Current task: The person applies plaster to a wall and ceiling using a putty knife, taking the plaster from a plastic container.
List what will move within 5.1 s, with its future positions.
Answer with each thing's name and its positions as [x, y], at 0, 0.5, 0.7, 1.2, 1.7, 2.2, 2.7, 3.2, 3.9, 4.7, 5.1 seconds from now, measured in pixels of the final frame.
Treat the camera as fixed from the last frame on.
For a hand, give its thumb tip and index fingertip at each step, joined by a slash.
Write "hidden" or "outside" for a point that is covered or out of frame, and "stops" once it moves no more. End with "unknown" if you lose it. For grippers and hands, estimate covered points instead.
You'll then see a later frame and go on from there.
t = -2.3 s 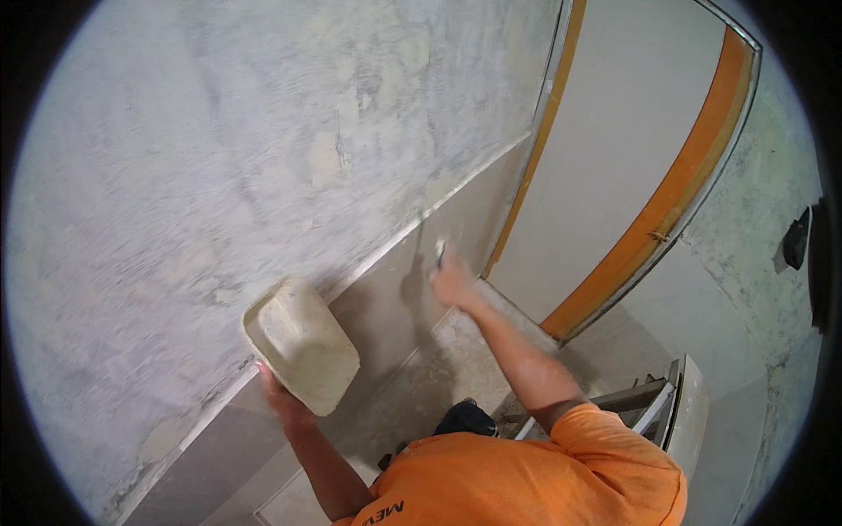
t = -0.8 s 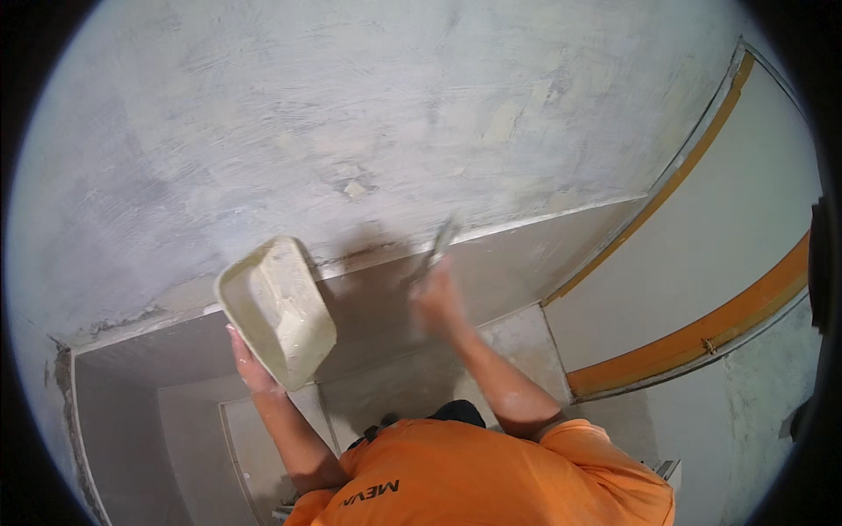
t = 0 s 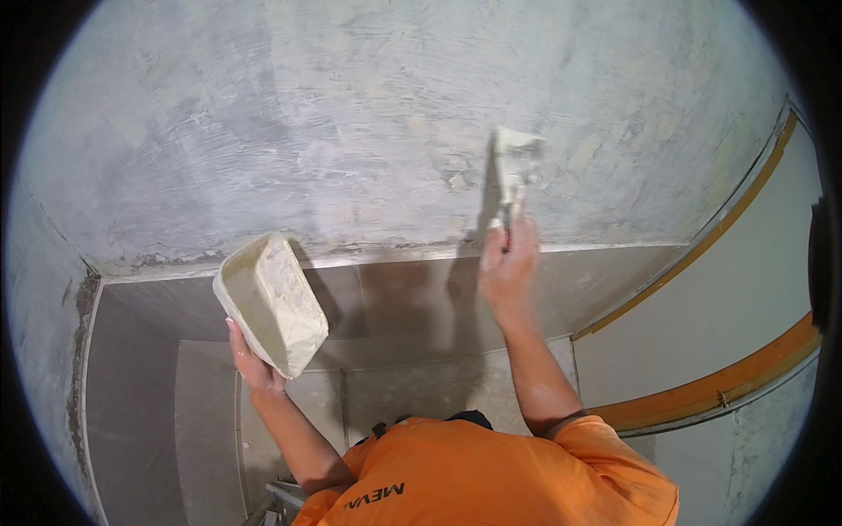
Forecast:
cream plastic plaster container: [271, 304] [317, 293] [323, 293] [269, 293] [275, 296] [247, 294] [268, 304] [252, 334] [263, 290] [265, 240] [187, 208]
putty knife: [513, 181] [494, 204] [487, 122] [383, 195] [376, 194] [359, 21] [389, 99] [351, 198] [427, 220] [432, 95] [332, 139]
left hand: [227, 320]/[247, 297] [271, 298]/[299, 277] [271, 299]/[296, 278] [230, 315]/[249, 286] [234, 323]/[253, 289] [207, 326]/[225, 285] [232, 337]/[251, 307] [223, 369]/[236, 339] [214, 314]/[239, 277] [169, 238]/[223, 209] [121, 215]/[171, 189]
right hand: [491, 236]/[508, 209] [496, 259]/[503, 224] [474, 175]/[499, 133] [409, 252]/[410, 214] [394, 242]/[393, 204] [400, 103]/[388, 60] [430, 152]/[412, 124] [380, 227]/[374, 206] [434, 249]/[440, 218] [448, 194]/[471, 147] [342, 211]/[362, 174]

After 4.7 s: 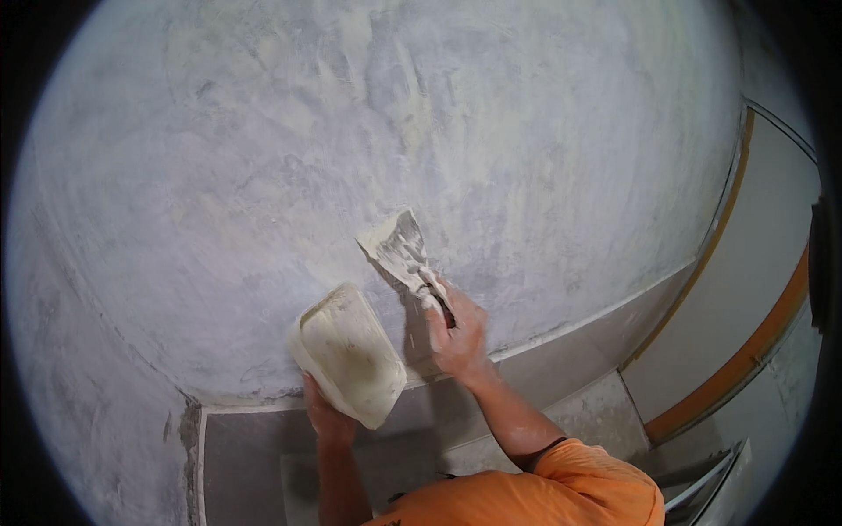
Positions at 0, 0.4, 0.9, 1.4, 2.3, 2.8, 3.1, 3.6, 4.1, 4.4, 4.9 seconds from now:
cream plastic plaster container: [349, 355] [292, 349] [271, 320] [277, 304] [292, 306] [287, 304] [284, 303] [288, 311] [294, 320] [293, 326] [310, 333]
putty knife: [410, 263] [368, 293] [371, 244] [406, 178] [389, 145] [485, 99] [370, 229] [421, 240] [514, 194] [363, 261] [325, 370]
left hand: [292, 367]/[315, 344] [246, 361]/[273, 339] [223, 330]/[245, 301] [226, 311]/[257, 286] [246, 310]/[283, 291] unknown
right hand: [434, 307]/[437, 281] [388, 329]/[391, 307] [380, 290]/[384, 255] [408, 234]/[416, 197] [391, 193]/[403, 154] [466, 113]/[501, 91] [366, 260]/[389, 214] [403, 270]/[444, 241] [493, 199]/[524, 182] [357, 313]/[378, 257] [322, 418]/[329, 371]

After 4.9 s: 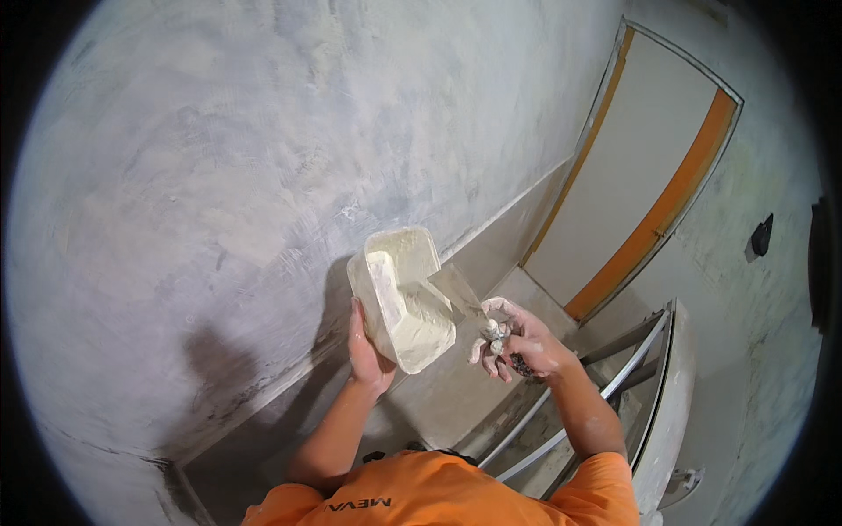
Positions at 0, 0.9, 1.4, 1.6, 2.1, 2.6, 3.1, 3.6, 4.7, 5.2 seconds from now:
cream plastic plaster container: [401, 297] [270, 313] [278, 322] [329, 312] [328, 312] [298, 333] [289, 370] [281, 362] [274, 362] [295, 348]
putty knife: [476, 313] [431, 309] [408, 332] [445, 335] [450, 323] [482, 272] [475, 253] [470, 195] [493, 233] [429, 283]
left hand: [354, 301]/[386, 283] [234, 370]/[238, 316] [261, 396]/[248, 341] [279, 387]/[278, 318] [252, 367]/[291, 304] [216, 385]/[255, 326] [217, 417]/[245, 363] [311, 394]/[248, 378] [230, 406]/[238, 357] [265, 388]/[276, 352]
right hand: [504, 352]/[480, 312] [461, 359]/[450, 319] [475, 346]/[445, 314] [509, 349]/[483, 321] [543, 363]/[511, 321] [499, 307]/[475, 307] [462, 292]/[462, 289] [435, 231]/[451, 224] [482, 277]/[492, 264] [443, 334]/[450, 304]

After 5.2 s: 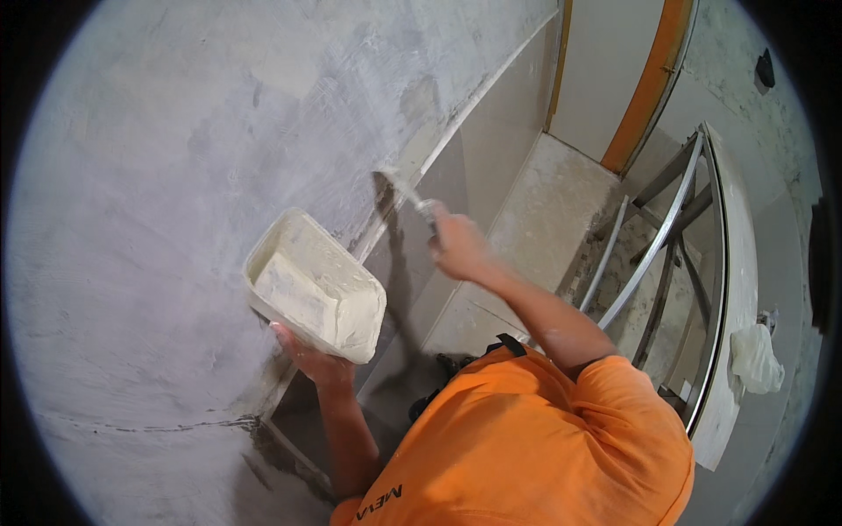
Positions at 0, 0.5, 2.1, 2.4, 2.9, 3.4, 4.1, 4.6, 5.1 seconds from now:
cream plastic plaster container: [314, 285] [329, 291] [335, 294] [339, 302] [334, 297] [331, 300] [338, 306] [346, 298] [315, 302]
putty knife: [410, 197] [446, 129] [420, 174] [429, 233] [426, 160] [433, 218] [399, 244] [437, 230] [401, 312]
left hand: [303, 327]/[298, 293] [283, 328]/[305, 292] [290, 327]/[311, 295] [294, 333]/[315, 301] [289, 326]/[310, 295] [294, 332]/[305, 304] [295, 333]/[306, 306] [301, 327]/[323, 295] [282, 353]/[293, 308]
right hand: [436, 237]/[436, 209] [443, 160]/[451, 148] [412, 210]/[429, 176] [439, 268]/[443, 235] [417, 193]/[430, 180] [441, 258]/[451, 238] [422, 286]/[426, 263] [450, 284]/[444, 270] [435, 324]/[432, 315]

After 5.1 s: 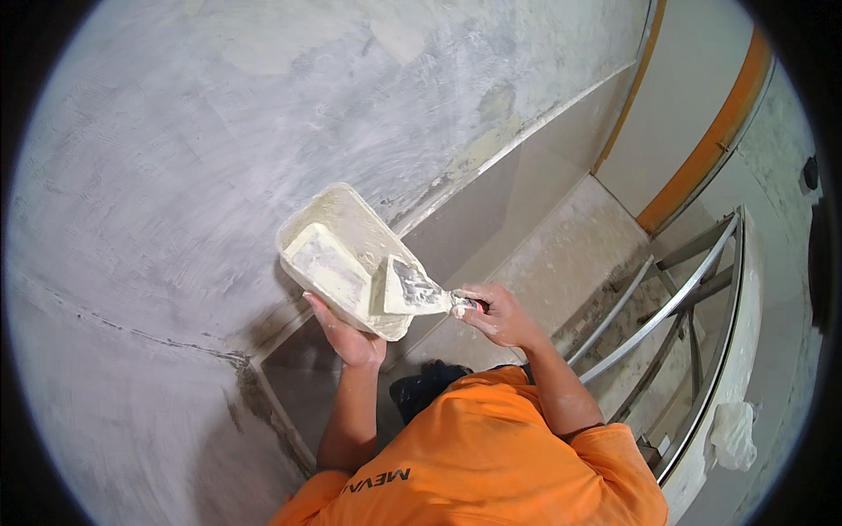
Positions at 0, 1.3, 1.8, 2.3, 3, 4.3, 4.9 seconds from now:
cream plastic plaster container: [349, 260] [339, 270] [344, 265] [344, 265] [345, 263] [369, 261] [354, 273]
putty knife: [428, 293] [429, 315] [438, 296] [555, 212] [503, 178] [429, 271] [436, 294]
left hand: [302, 299]/[324, 261] [318, 309]/[300, 268] [324, 297]/[302, 270] [316, 294]/[306, 265] [316, 293]/[309, 265] [322, 287]/[343, 262] [308, 303]/[323, 268]
right hand: [457, 313]/[454, 305] [463, 338]/[463, 344] [466, 323]/[457, 330] [527, 211]/[524, 212] [487, 202]/[485, 199] [456, 287]/[445, 290] [481, 324]/[466, 287]

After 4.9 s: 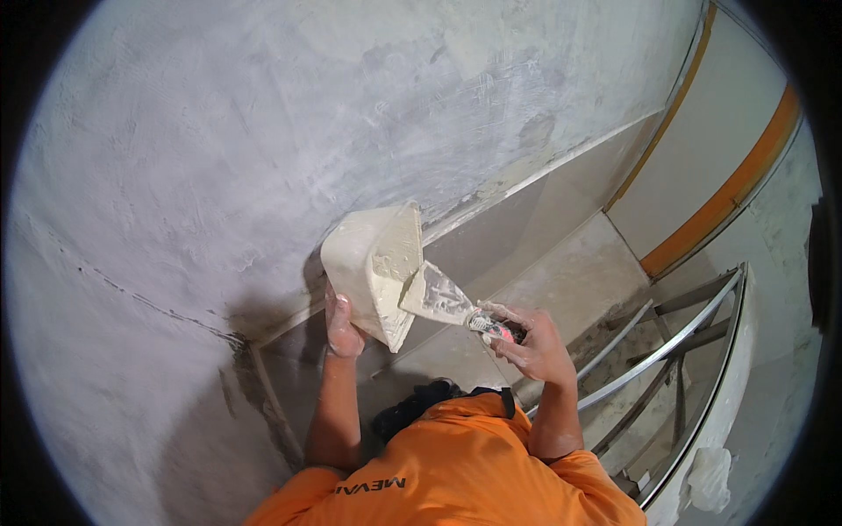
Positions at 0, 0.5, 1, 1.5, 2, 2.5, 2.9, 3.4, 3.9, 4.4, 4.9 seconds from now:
cream plastic plaster container: [375, 272] [373, 275] [354, 270] [354, 273] [357, 277] [361, 281] [361, 277] [366, 275] [389, 281] [405, 273] [404, 264]
putty knife: [457, 306] [449, 332] [451, 327] [451, 329] [449, 327] [447, 331] [440, 327] [443, 329] [433, 327] [453, 306] [457, 312]
left hand: [325, 294]/[344, 262] [315, 296]/[343, 263] [301, 292]/[328, 259] [300, 292]/[329, 260] unknown
right hand: [495, 343]/[486, 305] [491, 351]/[467, 327] [495, 350]/[474, 325] [495, 351]/[472, 327] [489, 347]/[467, 325] [488, 348]/[465, 330] [482, 347]/[459, 327] [485, 347]/[462, 327] [463, 341]/[445, 324] [478, 340]/[476, 304] [494, 342]/[486, 315]

